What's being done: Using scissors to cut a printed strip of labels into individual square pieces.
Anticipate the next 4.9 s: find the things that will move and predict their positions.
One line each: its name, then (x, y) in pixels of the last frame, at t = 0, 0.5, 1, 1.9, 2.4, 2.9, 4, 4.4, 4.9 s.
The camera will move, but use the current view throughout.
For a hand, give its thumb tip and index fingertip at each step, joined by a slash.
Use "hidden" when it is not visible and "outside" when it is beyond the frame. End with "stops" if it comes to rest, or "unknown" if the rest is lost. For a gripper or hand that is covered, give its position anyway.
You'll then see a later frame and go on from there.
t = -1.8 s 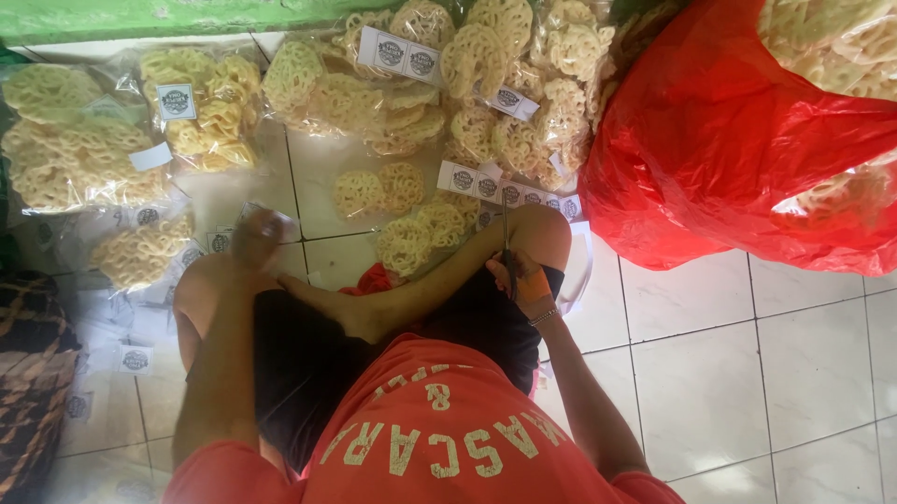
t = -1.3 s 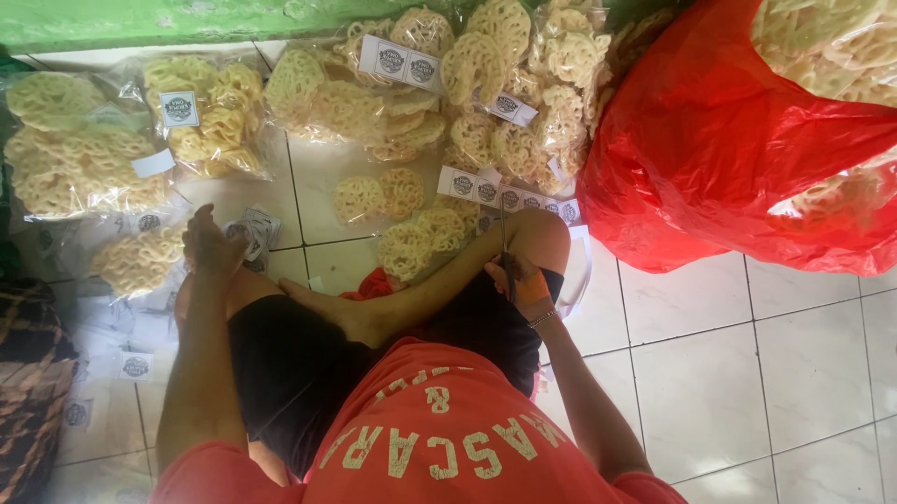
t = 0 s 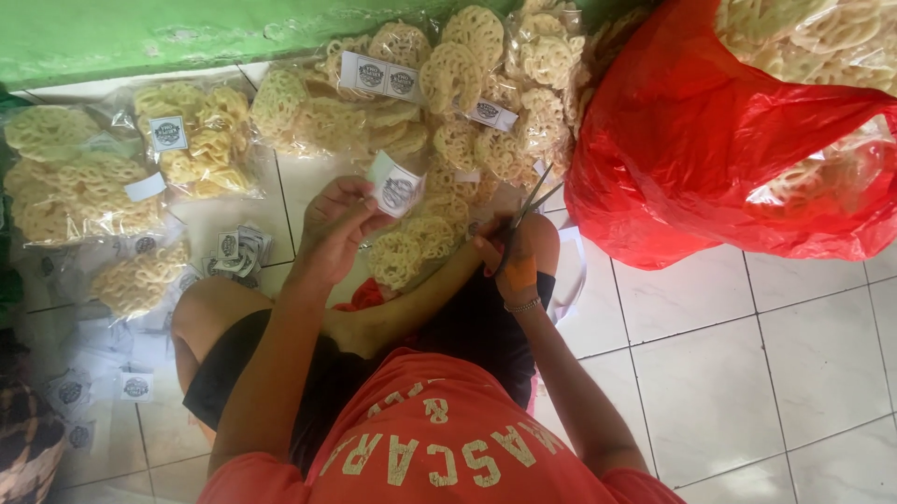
black-handled scissors: (513, 224) (470, 220) (452, 206) (457, 247) stops
printed strip of labels: (397, 189) (427, 227) (401, 208) (315, 223) (319, 225) (322, 225) (324, 228) stops
left hand: (375, 199)/(369, 186) (376, 195)/(379, 175) (441, 255)/(438, 269) (367, 228)/(350, 214) (372, 225)/(354, 212) (372, 223)/(359, 216) (374, 233)/(355, 214) (377, 236)/(356, 216) (377, 237)/(360, 220)
right hand: (475, 238)/(494, 220) (434, 267)/(447, 226) (414, 245)/(432, 211) (448, 277)/(435, 254) (446, 278)/(435, 254) (450, 275)/(439, 260) (439, 275)/(443, 260) stops

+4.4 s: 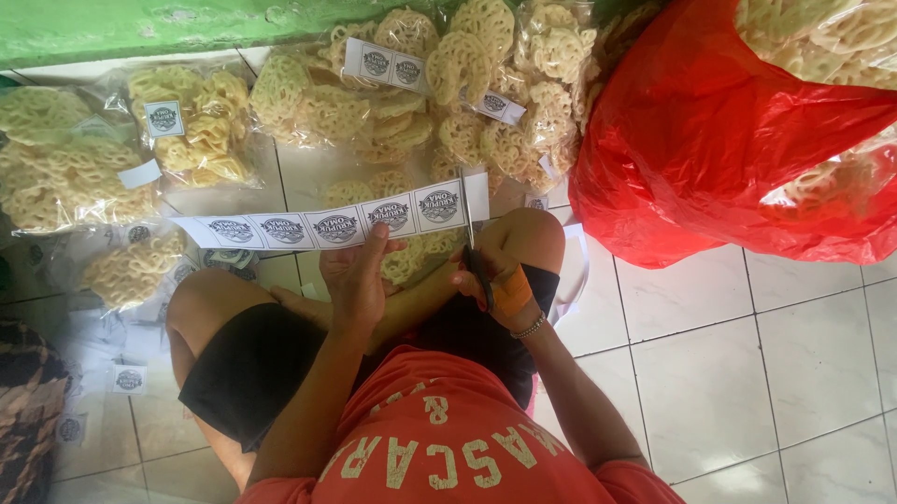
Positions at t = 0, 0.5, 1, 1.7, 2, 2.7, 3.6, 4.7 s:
black-handled scissors: (471, 246) (472, 247) (480, 243) (495, 244) (520, 242) (435, 269) (430, 264) (431, 260)
printed strip of labels: (332, 227) (335, 229) (353, 236) (368, 241) (363, 239) (344, 237) (337, 237) (333, 252)
left hand: (383, 233)/(361, 211) (383, 234)/(366, 215) (394, 233)/(385, 232) (412, 252)/(404, 241) (414, 247)/(403, 233) (398, 245)/(377, 222) (394, 241)/(378, 218) (404, 242)/(387, 222)
right hand: (448, 274)/(452, 261) (449, 276)/(454, 258) (457, 267)/(460, 257) (469, 261)/(473, 264) (492, 258)/(493, 263) (425, 307)/(438, 316) (410, 293)/(429, 314) (416, 290)/(415, 290)

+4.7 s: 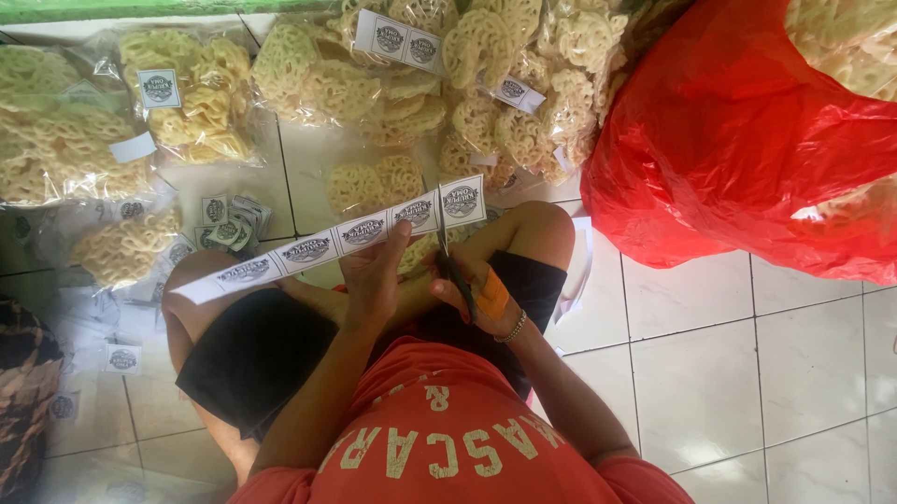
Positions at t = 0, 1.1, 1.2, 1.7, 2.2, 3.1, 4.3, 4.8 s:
black-handled scissors: (446, 255) (446, 252) (446, 252) (448, 251) (458, 248) (457, 242) (453, 235) (442, 233)
printed strip of labels: (341, 241) (344, 231) (343, 231) (348, 232) (357, 233) (361, 234) (349, 235) (338, 234)
left hand: (416, 233)/(399, 212) (410, 218)/(414, 237) (408, 215)/(414, 233) (418, 245)/(416, 232) (423, 233)/(421, 249) (421, 256)/(424, 233) (433, 218)/(416, 241) (422, 238)/(399, 233)
right hand: (429, 286)/(428, 285) (429, 283)/(433, 274) (430, 286)/(434, 275) (429, 284)/(435, 275) (431, 278)/(437, 276) (436, 269)/(442, 261) (437, 264)/(439, 250) (425, 261)/(430, 251)

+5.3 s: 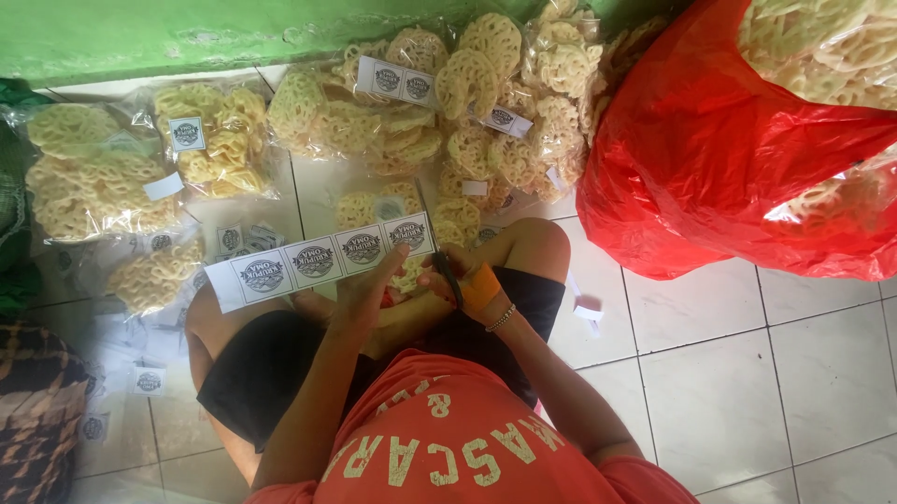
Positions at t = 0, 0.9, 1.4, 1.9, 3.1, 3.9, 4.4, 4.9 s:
printed strip of labels: (318, 260) (316, 219) (338, 216) (336, 218) (335, 219) (352, 223) stops
left hand: (414, 230)/(405, 262) (375, 202)/(383, 233) (403, 218)/(392, 209) (400, 214)/(399, 205) (403, 211)/(404, 215) (421, 246)/(410, 224) (430, 247)/(398, 215) (425, 243)/(397, 218)
right hand: (418, 278)/(425, 265) (434, 295)/(423, 264) (406, 273)/(408, 262) (410, 275)/(415, 272) (409, 268)/(409, 251) (413, 266)/(416, 252) (415, 266)/(416, 253) (417, 265)/(419, 246)

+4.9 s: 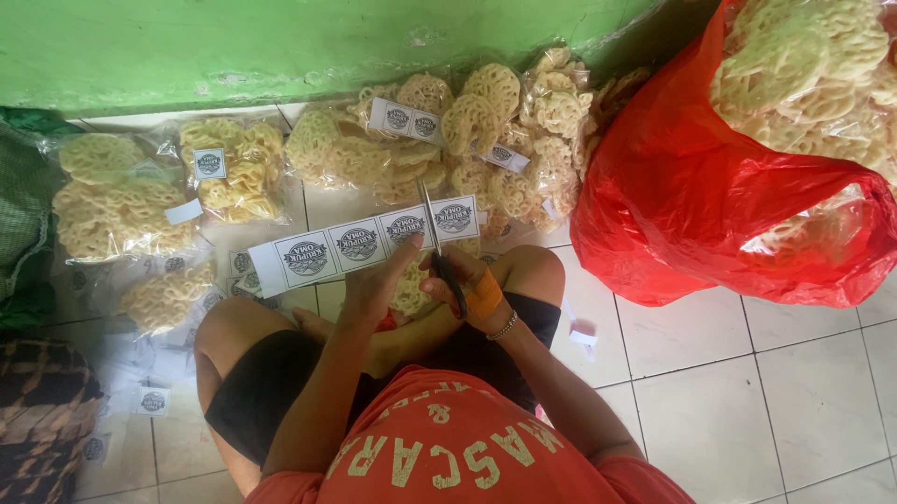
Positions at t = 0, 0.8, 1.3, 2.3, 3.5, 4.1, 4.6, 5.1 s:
black-handled scissors: (437, 251) (436, 251) (478, 231) (429, 259) stops
printed strip of labels: (366, 242) (341, 249) (362, 253) (375, 227) stops
left hand: (431, 260)/(405, 237) (424, 261)/(394, 236) (434, 233)/(431, 267) (400, 214)/(409, 237) (402, 227)/(402, 227) (403, 231)/(401, 229) (403, 232)/(401, 236) (401, 253)/(399, 221)
right hand: (423, 281)/(425, 263) (417, 286)/(423, 268) (435, 261)/(449, 239) (412, 289)/(418, 284) (416, 286)/(413, 275) (413, 283)/(415, 268) stops

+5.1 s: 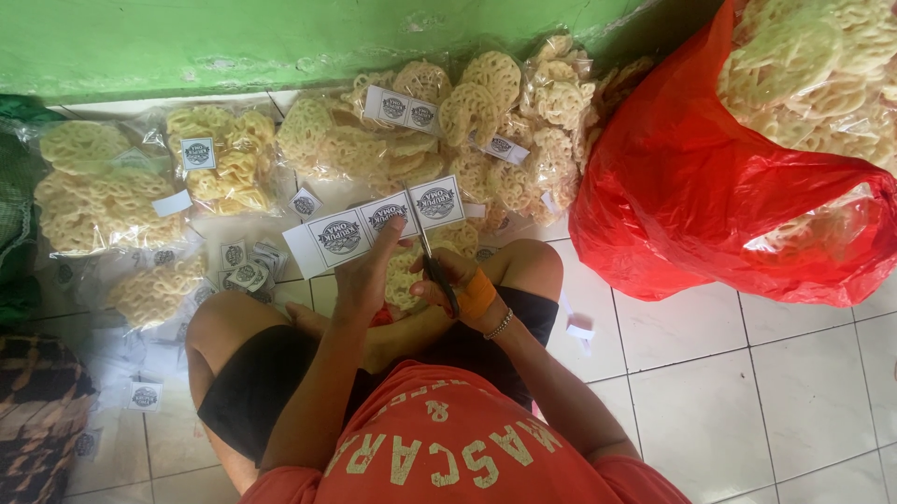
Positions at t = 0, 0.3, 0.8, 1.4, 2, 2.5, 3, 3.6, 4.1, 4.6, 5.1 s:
black-handled scissors: (428, 253) (427, 254) (433, 250) (438, 250) (433, 252) (432, 252) (431, 252) (471, 232) (471, 234) (419, 270) (421, 269)
printed strip of labels: (374, 225) (373, 226) (386, 236) (391, 239) (386, 242) (385, 242) (383, 242) (374, 250) (381, 226) (391, 231) (395, 229)
left hand: (398, 250)/(397, 217) (401, 229)/(397, 231) (420, 244)/(403, 239) (419, 237)/(398, 236) (417, 245)/(394, 228) (414, 243)/(396, 241) (415, 252)/(394, 238) (420, 225)/(409, 234) (391, 219)/(355, 231) (399, 235)/(373, 229) (403, 231)/(370, 225)
right hand: (410, 282)/(414, 265) (411, 287)/(416, 267) (417, 282)/(418, 267) (422, 276)/(425, 277) (418, 278)/(425, 282) (418, 279)/(418, 269) (417, 280)/(417, 272) (424, 258)/(440, 239) (447, 257)/(445, 236) (408, 290)/(409, 299) (410, 303)/(415, 304)

